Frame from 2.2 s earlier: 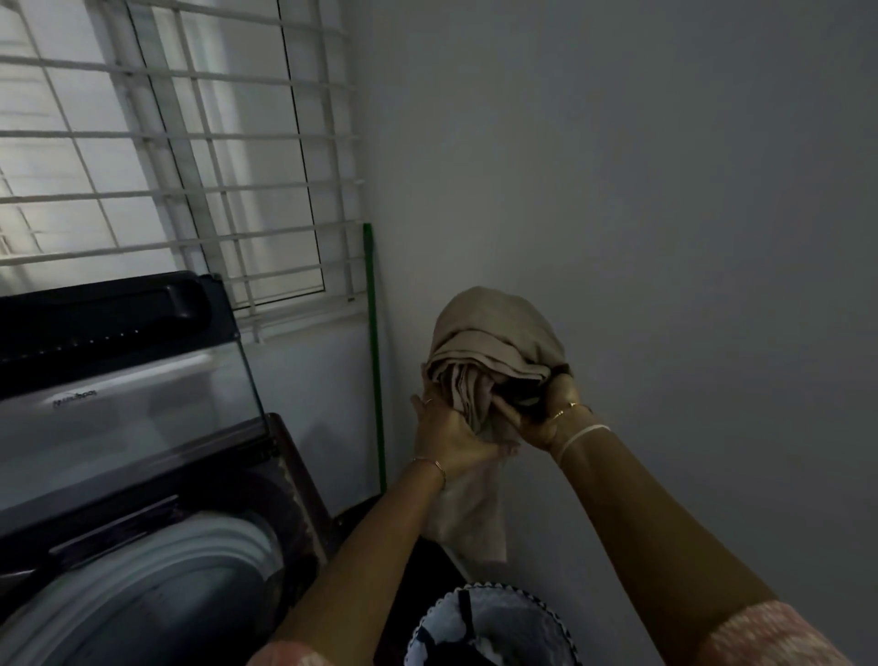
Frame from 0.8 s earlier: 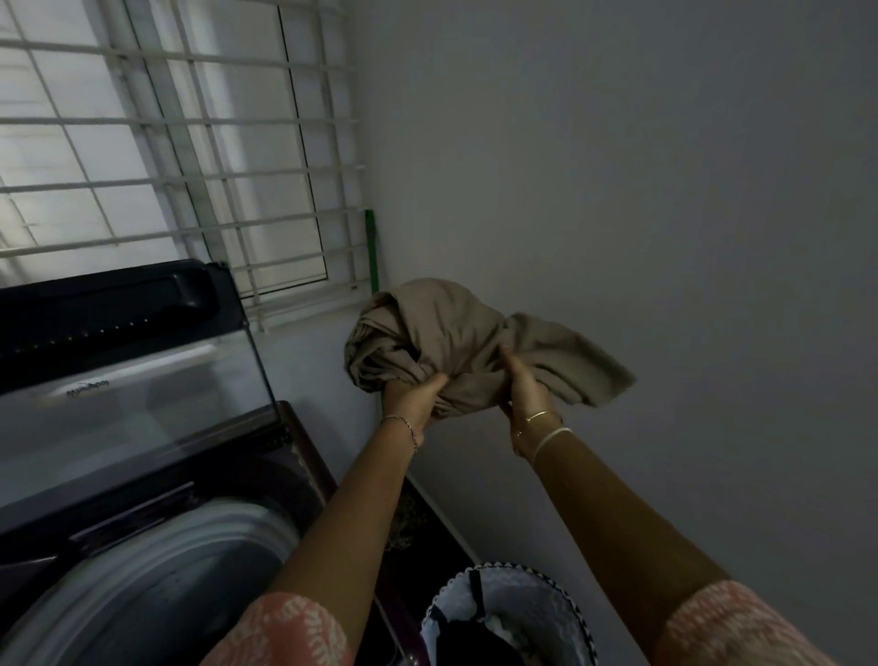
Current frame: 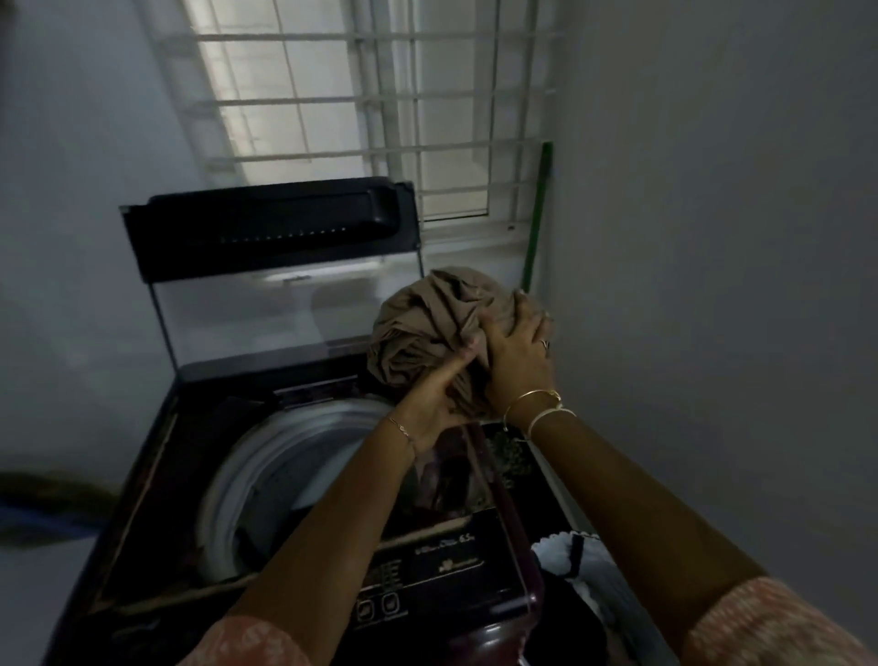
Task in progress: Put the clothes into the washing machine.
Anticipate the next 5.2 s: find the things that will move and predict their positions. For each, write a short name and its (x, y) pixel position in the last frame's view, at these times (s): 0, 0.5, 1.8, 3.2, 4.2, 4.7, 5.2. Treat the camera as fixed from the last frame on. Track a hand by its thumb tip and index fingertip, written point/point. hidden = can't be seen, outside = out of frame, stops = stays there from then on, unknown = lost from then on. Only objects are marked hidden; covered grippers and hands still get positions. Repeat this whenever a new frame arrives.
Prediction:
beige trousers: (439, 330) (301, 416) hidden hidden hidden hidden hidden
black drawstring pants: (562, 625) (562, 625) (562, 625) (567, 602) (565, 631) (585, 637) (637, 619)
left hand: (479, 347)/(486, 346) (312, 420)/(330, 432) (504, 416)/(505, 419) (608, 645)/(601, 637) (549, 628)/(539, 613) (610, 643)/(579, 619) (658, 565)/(651, 557)
right hand: (480, 366)/(478, 301) (331, 434)/(331, 405) (533, 439)/(527, 435) (616, 638)/(610, 635) (603, 652)/(599, 658) (630, 651)/(623, 650) (642, 637)/(654, 587)

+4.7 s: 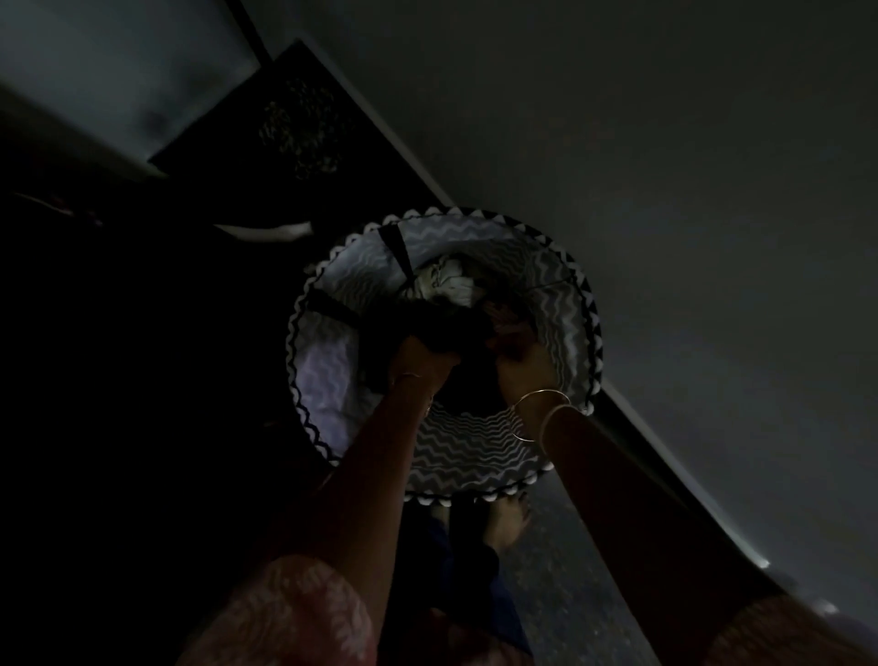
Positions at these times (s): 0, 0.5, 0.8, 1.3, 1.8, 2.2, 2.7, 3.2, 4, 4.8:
black drawstring pants: (446, 350) (463, 397) (421, 538) hidden hidden hidden hidden hidden hidden hidden
left hand: (473, 355)/(433, 334) (463, 307)/(454, 269) unknown
right hand: (500, 355)/(493, 351) (468, 445)/(501, 298) (405, 489)/(465, 264) unknown

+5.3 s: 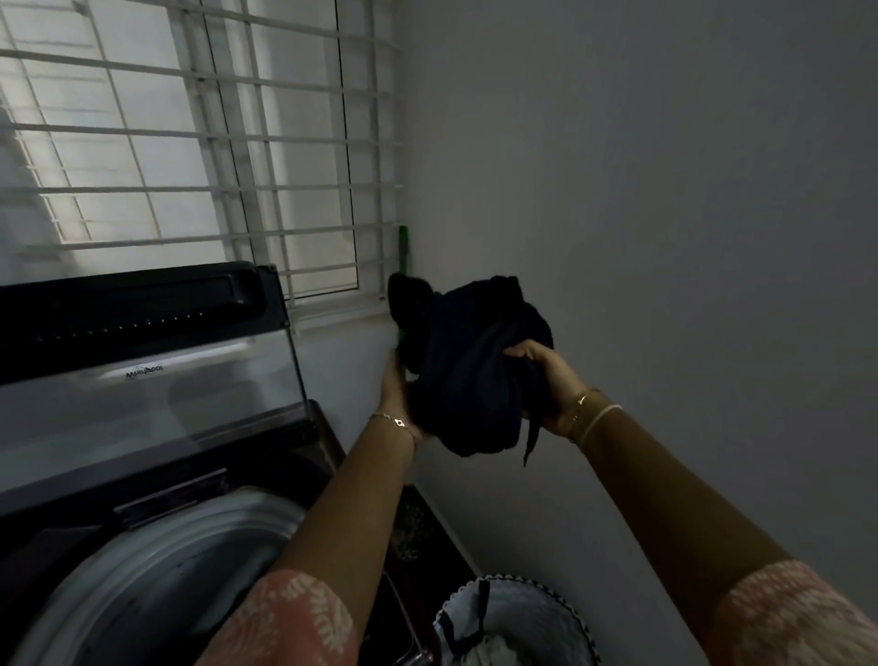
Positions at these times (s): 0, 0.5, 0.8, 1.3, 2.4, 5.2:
black drawstring pants: (471, 364) (376, 388) (258, 421) (145, 542) (246, 619) hidden
white and cream patterned sheet: (491, 652) (491, 652) (491, 652) hidden hidden outside
left hand: (406, 343)/(452, 353) (328, 342)/(366, 360) (221, 380)/(270, 391) (124, 489)/(160, 504) (280, 483)/(300, 485) (482, 655)/outside
right hand: (503, 354)/(486, 357) (408, 384)/(395, 381) (299, 375)/(280, 392) (164, 514)/(180, 514) (342, 489)/(335, 483) (521, 648)/(517, 662)

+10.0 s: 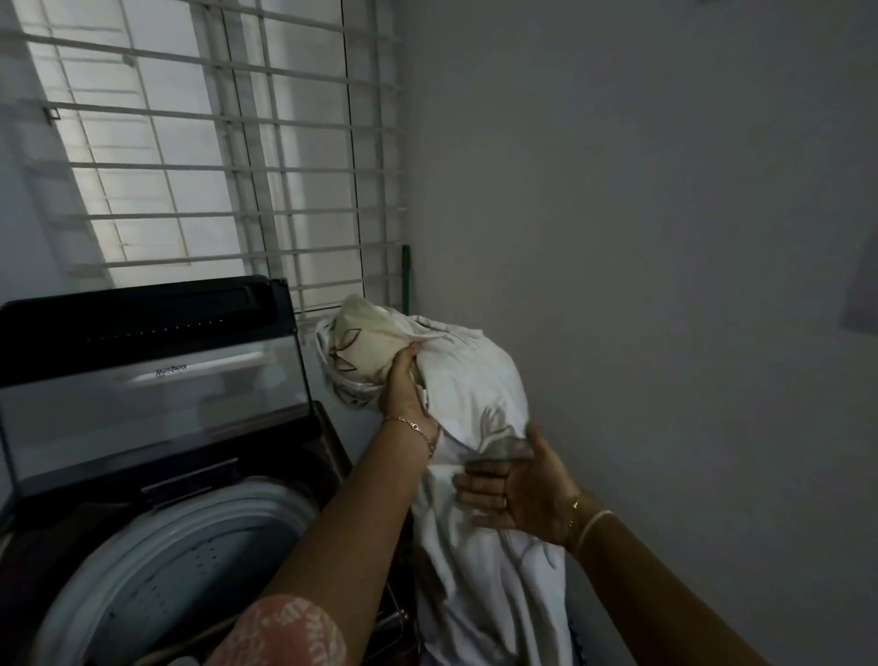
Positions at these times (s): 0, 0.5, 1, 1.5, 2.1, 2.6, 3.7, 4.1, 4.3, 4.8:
white and cream patterned sheet: (453, 398) (459, 398) (414, 457) (412, 440) (287, 406) (166, 481) (193, 518) (175, 519) (161, 530) (129, 535)
left hand: (431, 335)/(436, 350) (403, 359)/(441, 370) (375, 421)/(389, 425) (401, 432)/(413, 439) (303, 410)/(321, 417) (168, 463)/(181, 476) (190, 527)/(174, 552) (166, 517)/(179, 529) (112, 514)/(159, 515) (101, 530)/(139, 519)
right hand: (528, 419)/(464, 470) (537, 379)/(487, 382) (505, 346)/(480, 363) (442, 335)/(429, 350) (314, 401)/(301, 398) (181, 450)/(183, 460) (319, 458)/(324, 446) (188, 487)/(180, 465) (164, 517)/(149, 504) (147, 525)/(142, 514)

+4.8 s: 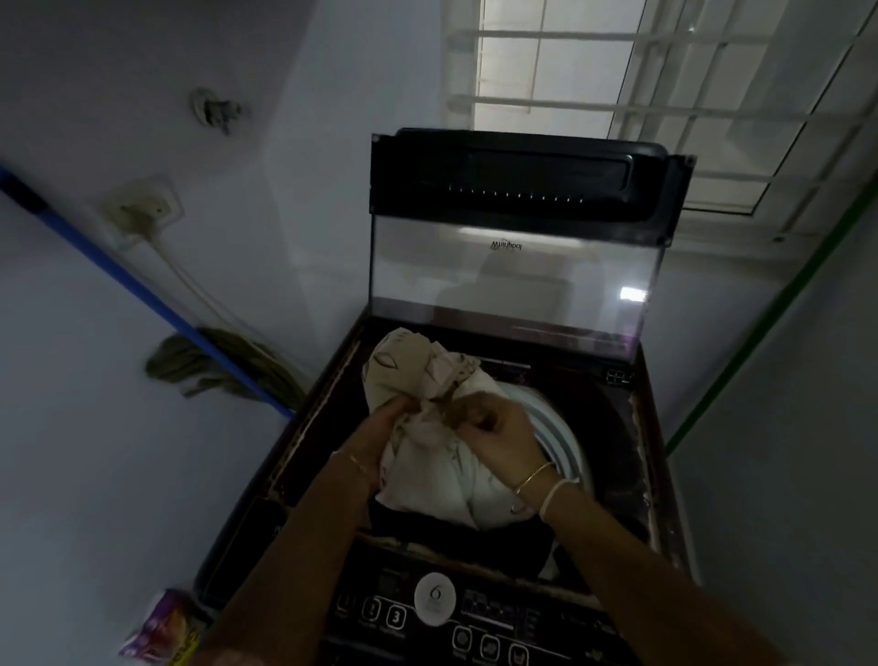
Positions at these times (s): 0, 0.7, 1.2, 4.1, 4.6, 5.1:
white and cream patterned sheet: (436, 437) (462, 504) (448, 466) stops
left hand: (414, 399)/(442, 405) (466, 467)/(454, 451) (643, 502)/(648, 491) outside outside outside
right hand: (450, 425)/(448, 408) (508, 472)/(509, 463) (650, 521)/(646, 510) outside outside outside

